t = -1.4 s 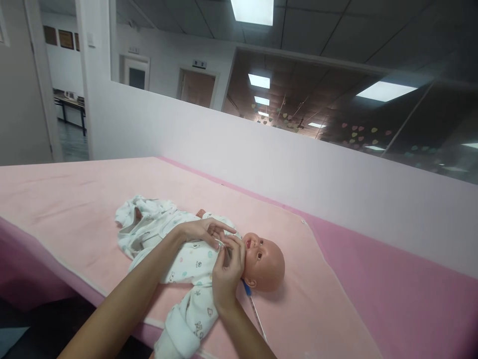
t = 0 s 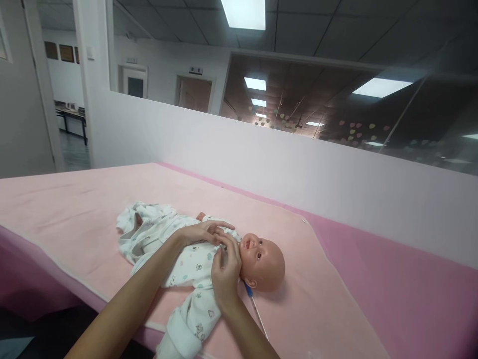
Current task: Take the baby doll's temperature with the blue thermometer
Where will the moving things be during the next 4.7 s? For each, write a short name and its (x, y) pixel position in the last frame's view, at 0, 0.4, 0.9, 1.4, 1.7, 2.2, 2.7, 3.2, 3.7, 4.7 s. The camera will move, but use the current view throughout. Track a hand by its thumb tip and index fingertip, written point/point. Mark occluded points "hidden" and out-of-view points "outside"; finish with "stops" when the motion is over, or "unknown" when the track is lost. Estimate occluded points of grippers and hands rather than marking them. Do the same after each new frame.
white patterned baby onesie: (188, 259) (188, 258) (184, 258) (181, 262) (183, 260) (182, 260) (183, 260) (182, 259) stops
left hand: (218, 245)/(235, 229) (219, 244)/(234, 231) (207, 238)/(218, 229) (194, 251)/(202, 244) (194, 249)/(202, 245) (195, 249)/(203, 245) (195, 248)/(201, 246) (195, 246)/(198, 246) (197, 243)/(203, 242) (176, 252)/(183, 239)
right hand: (222, 248)/(217, 235) (221, 246)/(214, 237) (222, 249)/(212, 238) (201, 246)/(200, 246) (203, 242)/(201, 246) (204, 244)/(201, 245) (202, 243)/(199, 244) (197, 248)/(198, 242) (200, 244)/(199, 240) (185, 243)/(182, 242)

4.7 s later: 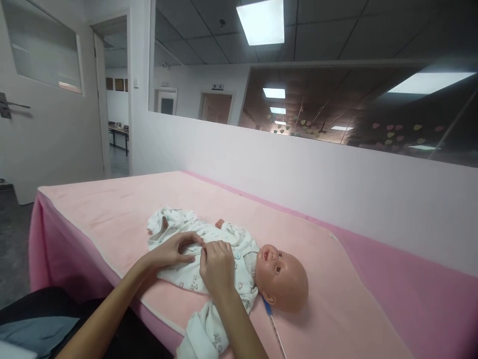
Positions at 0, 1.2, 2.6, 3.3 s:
left hand: (195, 259)/(202, 246) (196, 252)/(205, 248) (196, 249)/(200, 249) (197, 248)/(197, 250)

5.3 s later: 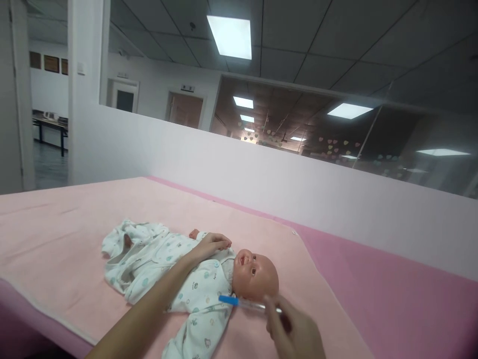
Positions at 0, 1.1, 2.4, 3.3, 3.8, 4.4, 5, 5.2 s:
blue-capped pen-shaped thermometer: (250, 305) (277, 214) (285, 215) (292, 215) (274, 225) (261, 224) (256, 221) (258, 237)
left hand: (229, 242)/(230, 245) (228, 244)/(230, 246) (228, 244)/(230, 246) (228, 244)/(230, 246) (228, 244)/(230, 246) (228, 244)/(230, 245) (227, 245)/(229, 246) (219, 254)/(223, 255)
right hand: (268, 283)/(272, 316) (279, 208)/(291, 227) (275, 212)/(288, 228) (280, 209)/(290, 226) (273, 209)/(284, 228) (272, 212)/(281, 227) (269, 214)/(275, 229) (274, 225)/(281, 247)

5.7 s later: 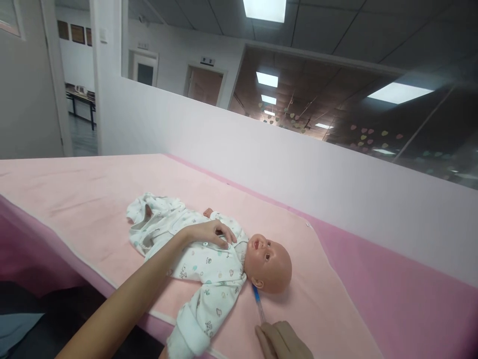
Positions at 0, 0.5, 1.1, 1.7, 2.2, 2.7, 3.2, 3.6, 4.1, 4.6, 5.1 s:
left hand: (227, 249)/(231, 247) (226, 249)/(229, 246) (228, 243)/(232, 243) (228, 244)/(232, 244) (229, 236)/(230, 238) (210, 236)/(214, 234) (206, 245)/(209, 244) (205, 245)/(207, 242) (206, 241)/(205, 242) (207, 238)/(209, 239) (208, 238)/(209, 238)

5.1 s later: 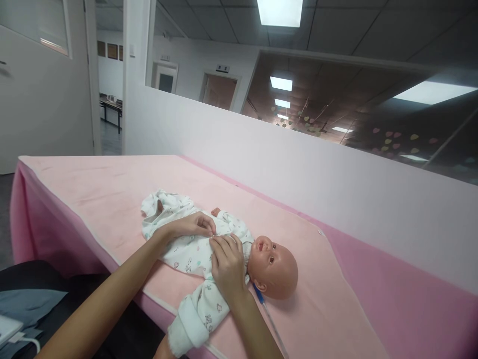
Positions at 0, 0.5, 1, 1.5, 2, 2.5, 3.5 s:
left hand: (214, 235)/(215, 236) (212, 234)/(215, 229) (211, 234)/(214, 228) (212, 232)/(214, 230) (193, 231)/(196, 235) (196, 230)/(195, 234) (195, 234)/(197, 233)

